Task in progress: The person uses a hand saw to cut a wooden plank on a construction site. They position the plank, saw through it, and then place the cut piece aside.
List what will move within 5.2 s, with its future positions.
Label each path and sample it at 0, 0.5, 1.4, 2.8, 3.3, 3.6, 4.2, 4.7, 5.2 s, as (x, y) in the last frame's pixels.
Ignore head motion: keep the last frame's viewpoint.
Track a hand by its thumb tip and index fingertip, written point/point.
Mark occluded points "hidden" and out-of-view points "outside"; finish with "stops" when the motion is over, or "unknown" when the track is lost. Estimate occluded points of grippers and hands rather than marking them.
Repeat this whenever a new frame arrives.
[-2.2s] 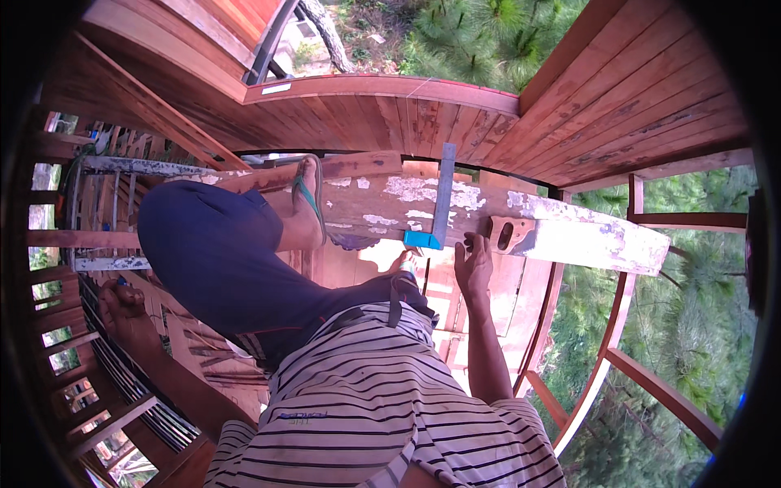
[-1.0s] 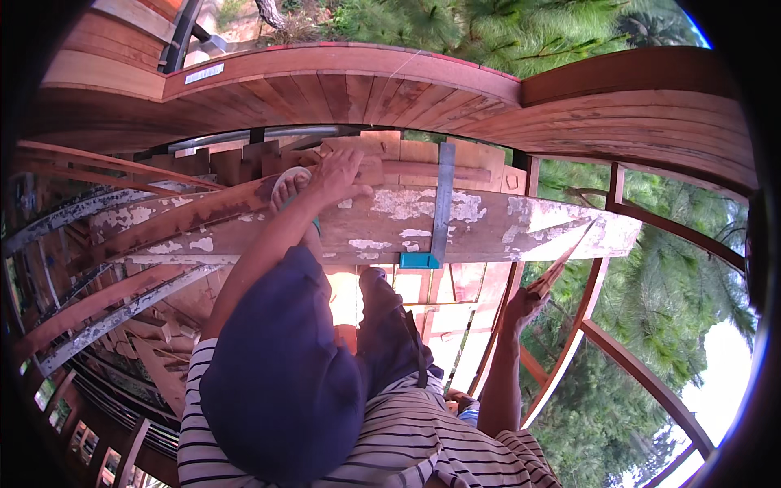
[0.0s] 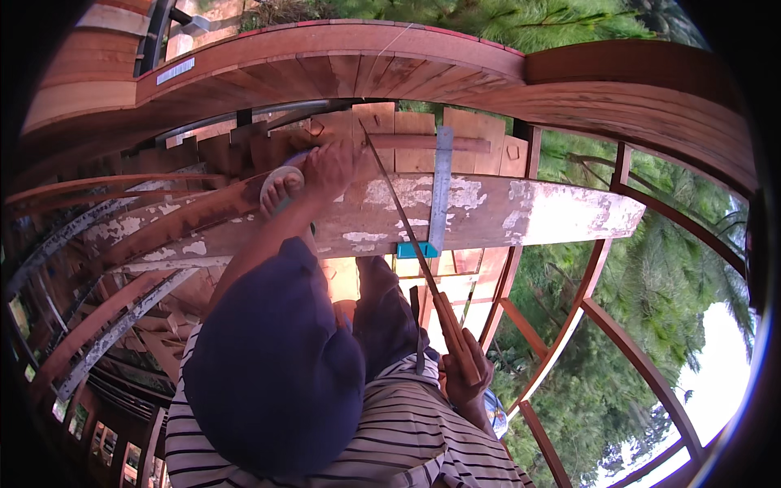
hand saw with wooden handle: (425, 266) (419, 261) (424, 254) (412, 244) (399, 200) (395, 199) (425, 255) (428, 261) (390, 182)
right hand: (446, 355)/(465, 330) (438, 348)/(458, 322) (452, 347)/(471, 313) (428, 316)/(446, 280) (406, 266)/(422, 224) (404, 274)/(421, 230) (449, 344)/(464, 311) (453, 348)/(467, 319) (413, 256)/(422, 217)

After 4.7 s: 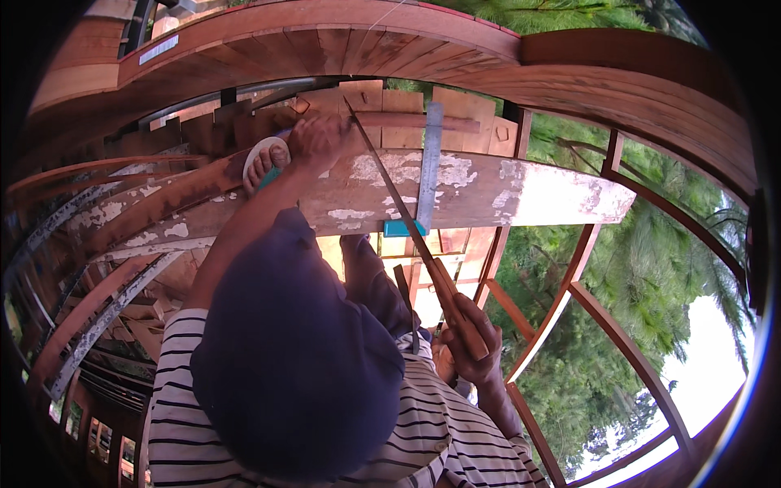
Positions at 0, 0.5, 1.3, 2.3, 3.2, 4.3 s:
hand saw with wooden handle: (417, 238) (379, 155) (420, 234) (417, 224) (386, 180) (413, 213)
left hand: (349, 123)/(335, 128) (350, 123)/(337, 131) (348, 126)/(336, 130) (345, 168)/(323, 140) stops
right hand: (443, 328)/(458, 298) (402, 232)/(411, 192) (448, 320)/(463, 280) (450, 310)/(463, 270) (412, 253)/(424, 214) (455, 306)/(472, 259)

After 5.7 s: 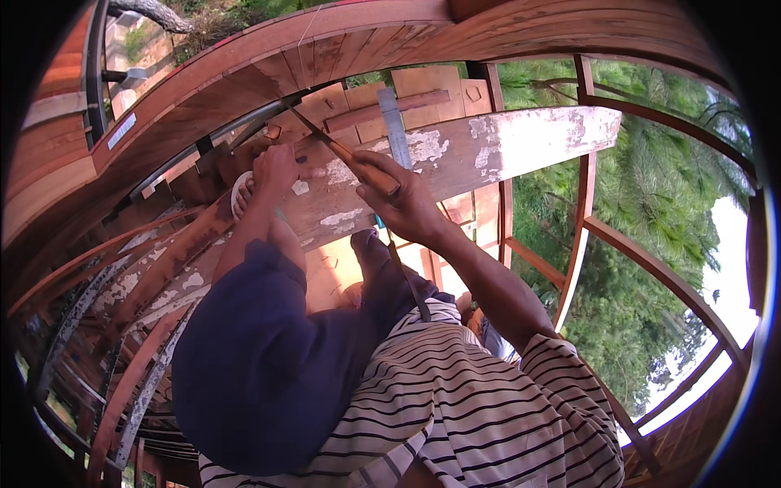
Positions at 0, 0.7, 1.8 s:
hand saw with wooden handle: (338, 149) (392, 209) (392, 203)
right hand: (367, 198)/(362, 166) (435, 282)/(429, 239) (453, 274)/(449, 232)

